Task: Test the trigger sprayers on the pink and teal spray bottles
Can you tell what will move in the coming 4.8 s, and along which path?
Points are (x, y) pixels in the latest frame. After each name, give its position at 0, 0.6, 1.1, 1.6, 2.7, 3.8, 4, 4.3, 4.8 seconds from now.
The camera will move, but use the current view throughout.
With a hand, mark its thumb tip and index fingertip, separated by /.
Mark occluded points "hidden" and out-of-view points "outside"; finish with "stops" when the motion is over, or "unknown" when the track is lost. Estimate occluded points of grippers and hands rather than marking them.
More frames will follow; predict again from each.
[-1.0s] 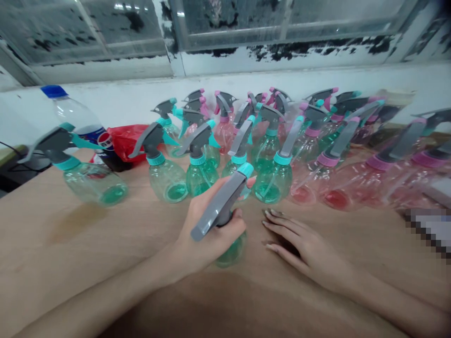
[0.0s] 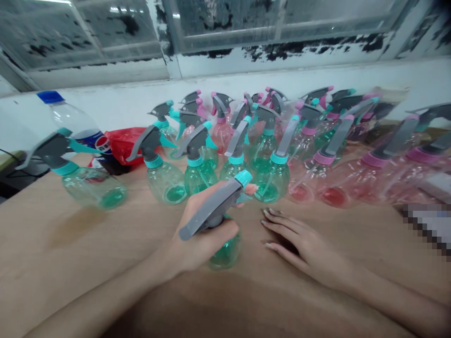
teal spray bottle with grey trigger head: (222, 226) (220, 228) (220, 227) (221, 225) (223, 224) hidden hidden (126, 183) (123, 176)
teal spray bottle with grey trigger head: (163, 172) (163, 172) (163, 172) (163, 172) (163, 172) (163, 172) (163, 172) (165, 180) (166, 183)
right hand: (271, 245)/(262, 224) (271, 245)/(262, 223) (271, 245)/(262, 223) (270, 245)/(262, 224) (270, 244)/(261, 224) (165, 215)/(172, 190) (151, 204)/(166, 174) (145, 196)/(166, 161) (147, 194)/(166, 172)

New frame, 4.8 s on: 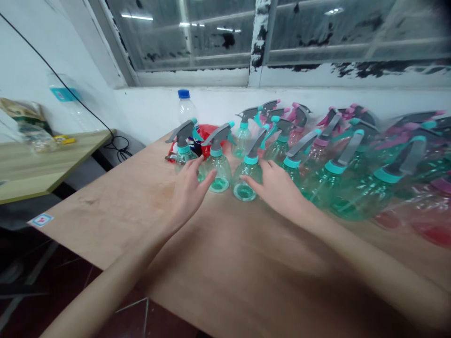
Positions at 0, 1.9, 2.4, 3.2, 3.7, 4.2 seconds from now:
teal spray bottle with grey trigger head: (249, 171) hidden (346, 222) (346, 220) (343, 220) (353, 220)
right hand: (244, 176)/(254, 161) (364, 255)/(348, 236) (363, 254)/(347, 236) (367, 252)/(349, 236) (368, 251)/(347, 236) (372, 249)/(349, 236)

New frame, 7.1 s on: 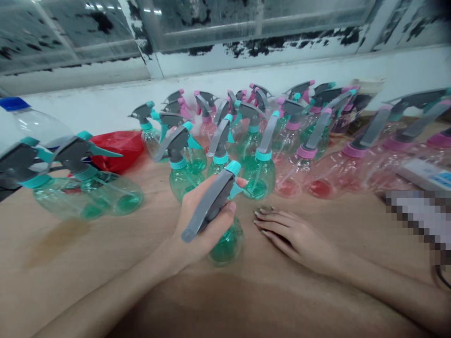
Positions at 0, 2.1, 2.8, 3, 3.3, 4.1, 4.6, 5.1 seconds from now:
teal spray bottle with grey trigger head: (221, 222) (221, 223) (221, 223) (223, 223) (223, 225) (145, 212) (150, 183) (151, 181)
left hand: (234, 206)/(247, 185) (228, 212)/(245, 190) (232, 206)/(243, 184) (237, 206)/(239, 180) (241, 212)/(229, 181) (142, 216)/(134, 206) (149, 186)/(135, 172) (150, 184)/(141, 165)
right hand: (268, 234)/(253, 227) (268, 235)/(252, 226) (268, 235)/(252, 226) (268, 235)/(252, 225) (269, 235)/(253, 226) (217, 213)/(214, 197) (168, 193)/(189, 162) (170, 191)/(190, 181)

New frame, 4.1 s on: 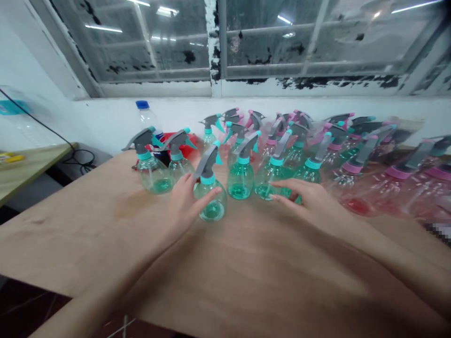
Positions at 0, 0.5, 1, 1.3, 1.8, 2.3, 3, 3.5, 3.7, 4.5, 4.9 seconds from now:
teal spray bottle with grey trigger head: (209, 190) (210, 170) (212, 169) (209, 164) stops
teal spray bottle with grey trigger head: (241, 171) (241, 171) (241, 172) (241, 175) (255, 220) (284, 217) (285, 206) stops
left hand: (218, 188)/(208, 182) (217, 170)/(207, 158) (218, 169)/(212, 154) (212, 177)/(203, 156) (281, 212)/(271, 174) (302, 199)/(313, 184) (303, 193)/(310, 191) (304, 194)/(316, 179) (307, 193)/(316, 179) (307, 189)/(312, 186) unknown
right hand: (275, 196)/(269, 187) (233, 177)/(247, 158) (232, 177)/(245, 173) (231, 180)/(244, 169) (246, 245)/(254, 212) (307, 246)/(302, 213) (324, 236)/(319, 216) (328, 235)/(319, 216) stops

